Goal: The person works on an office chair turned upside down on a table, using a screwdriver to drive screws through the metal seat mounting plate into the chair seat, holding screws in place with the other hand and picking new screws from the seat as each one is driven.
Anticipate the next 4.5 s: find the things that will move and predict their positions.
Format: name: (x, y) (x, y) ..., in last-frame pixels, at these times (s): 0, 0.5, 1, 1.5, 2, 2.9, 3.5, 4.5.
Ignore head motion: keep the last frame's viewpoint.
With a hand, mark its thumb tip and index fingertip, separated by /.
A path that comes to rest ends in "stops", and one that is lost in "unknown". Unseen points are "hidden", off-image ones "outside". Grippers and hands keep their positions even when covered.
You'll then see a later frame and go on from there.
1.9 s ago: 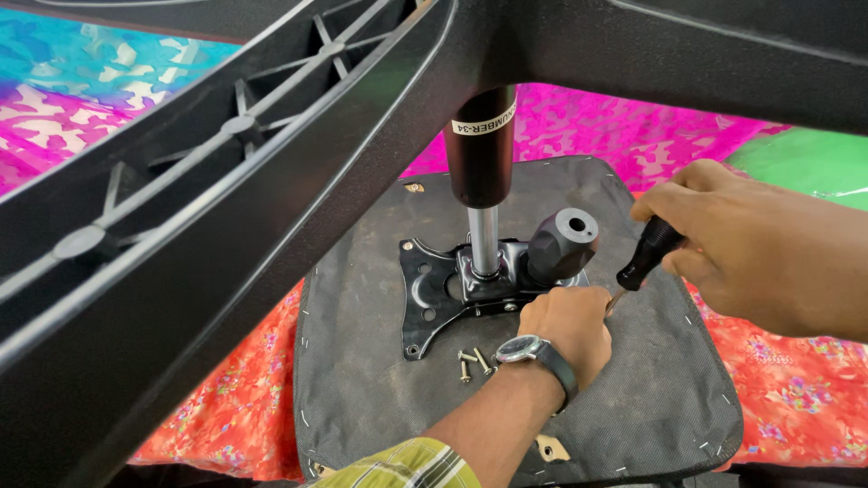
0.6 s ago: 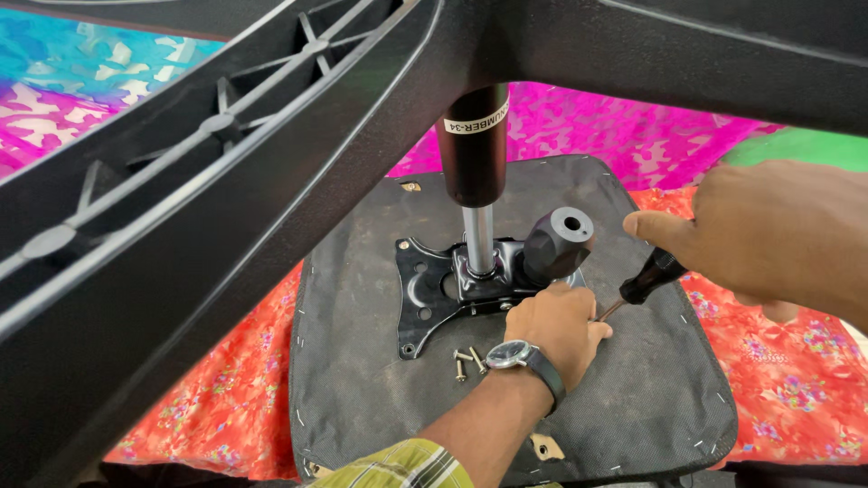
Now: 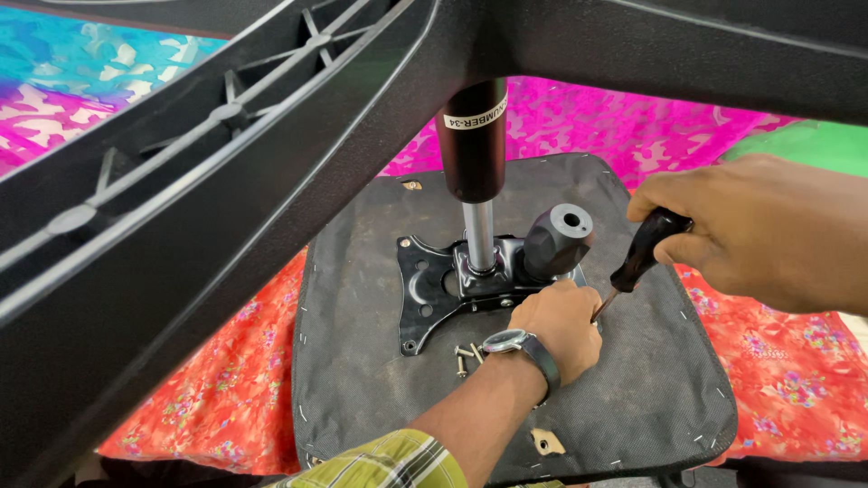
black-handled screwdriver: (637, 262) (640, 263) (631, 275) (635, 279) (630, 268) (626, 276) (633, 273) (638, 255)
left hand: (592, 331)/(589, 319) (595, 335)/(585, 317) (604, 322)/(597, 317) (593, 320)/(596, 330) (600, 324)/(596, 320) (600, 333)/(596, 330) (615, 324)/(602, 318) (605, 314)/(599, 312)
right hand: (667, 256)/(654, 223) (642, 237)/(735, 262) (629, 229)/(702, 277) (641, 230)/(723, 281) (655, 272)/(655, 245) (630, 241)/(695, 267) (651, 223)/(693, 264) (658, 249)/(671, 218)

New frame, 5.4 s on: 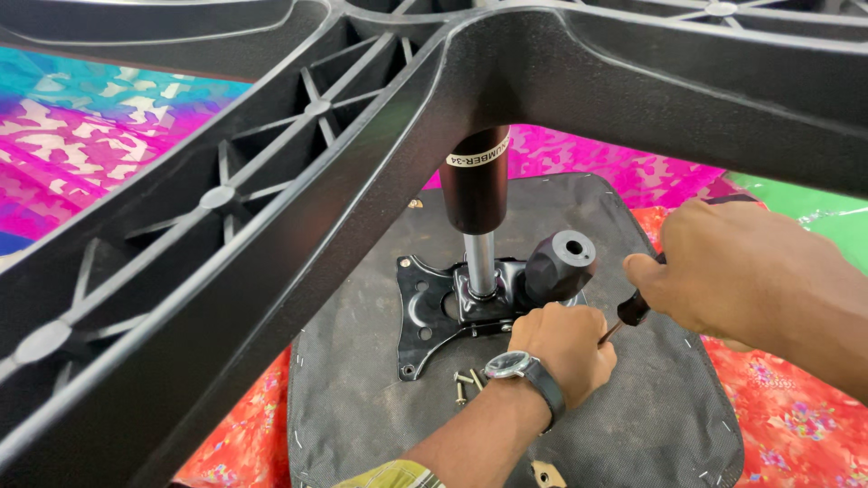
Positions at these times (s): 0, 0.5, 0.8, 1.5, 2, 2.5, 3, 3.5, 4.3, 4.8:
black-handled screwdriver: (637, 305) (661, 319) (655, 312) (634, 299) (631, 297) (643, 300) (645, 297) (632, 296) stops
right hand: (645, 269)/(721, 309) (662, 274)/(761, 329) (655, 311)/(659, 260) (630, 293)/(674, 274) (634, 263)/(691, 290) (653, 261)/(714, 297) (672, 303)/(654, 262) (638, 286)/(695, 276) (633, 278)/(700, 289) (646, 277)/(711, 307)

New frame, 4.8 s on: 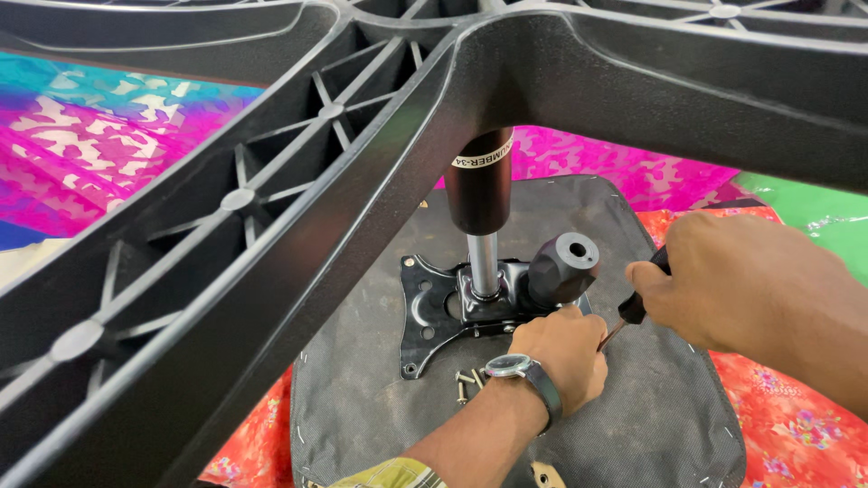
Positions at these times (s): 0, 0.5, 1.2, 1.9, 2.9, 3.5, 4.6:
black-handled screwdriver: (637, 304) (648, 314) (648, 305) (648, 297) (659, 323) (637, 303) (644, 312)
left hand: (601, 360)/(594, 346) (616, 354)/(612, 347) (613, 355)/(611, 353) (608, 352)/(604, 345) (617, 351)/(621, 345) (603, 379)/(592, 334) (615, 369)/(599, 353)
right hand: (651, 280)/(715, 312) (660, 294)/(738, 322) (663, 314)/(698, 277) (662, 299)/(711, 297) (652, 299)/(751, 328) (648, 301)/(676, 261) (650, 261)/(718, 321)

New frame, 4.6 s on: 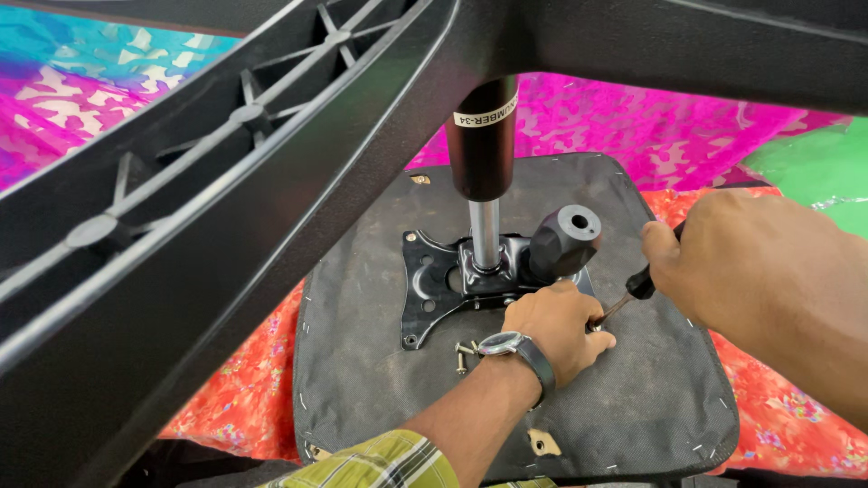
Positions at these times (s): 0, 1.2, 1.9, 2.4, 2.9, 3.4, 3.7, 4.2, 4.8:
left hand: (612, 343)/(597, 327) (595, 325)/(601, 313) (593, 341)/(592, 323) (597, 338)/(596, 320) (614, 323)/(606, 322) (606, 327)/(614, 321) (596, 345)/(596, 325) (590, 332)/(595, 318) (594, 333)/(591, 326)
right hand: (651, 231)/(716, 290) (657, 266)/(659, 231) (647, 262)/(678, 227) (631, 241)/(710, 251) (657, 254)/(754, 318) (679, 304)/(669, 266) (664, 302)/(681, 273) (657, 297)/(703, 276) (675, 291)/(669, 287)

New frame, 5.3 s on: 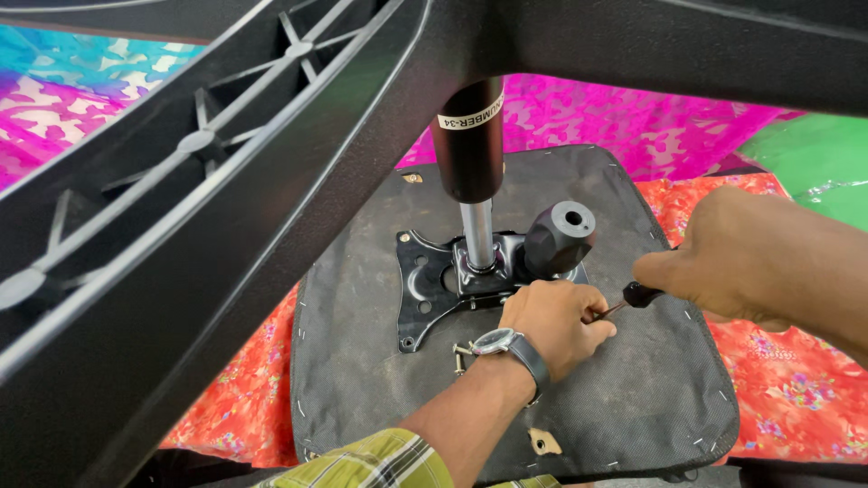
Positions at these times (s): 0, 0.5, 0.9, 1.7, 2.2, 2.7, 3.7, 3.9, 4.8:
black-handled screwdriver: (642, 291) (642, 294) (632, 275) (627, 283) (638, 283) (652, 283) (626, 269) (626, 276) (640, 285)
left hand: (612, 330)/(602, 314) (607, 326)/(606, 327) (599, 323)/(604, 315) (593, 349)/(591, 322) (611, 332)/(600, 324) (607, 324)/(602, 325) (604, 352)/(591, 319) stops
right hand: (706, 296)/(704, 303) (629, 285)/(674, 258) (647, 280)/(647, 250) (635, 263)/(702, 297) (659, 260)/(721, 302) (656, 277)/(694, 217) (628, 260)/(687, 239) (631, 263)/(694, 270) (659, 267)/(738, 325)

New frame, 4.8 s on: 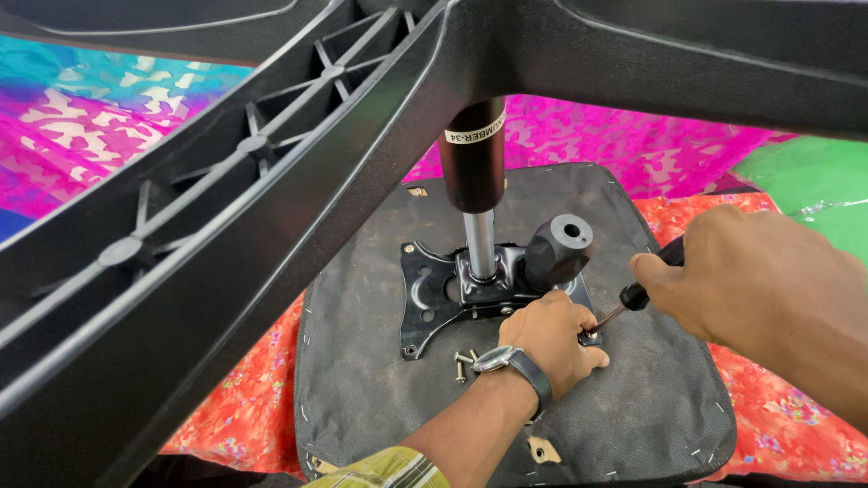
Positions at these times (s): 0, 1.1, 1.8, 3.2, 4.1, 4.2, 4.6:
black-handled screwdriver: (639, 291) (628, 278) (621, 270) (644, 289) (625, 276) (622, 282) (638, 288)
left hand: (605, 363)/(590, 330) (602, 324)/(600, 329) (594, 350)/(588, 324) (614, 327)/(611, 329) (598, 342)/(588, 327) stops
right hand: (657, 274)/(734, 330) (662, 283)/(646, 242) (617, 252)/(676, 230) (644, 302)/(646, 254) (628, 261)/(684, 259) (619, 262)/(688, 265) (654, 267)/(732, 316)

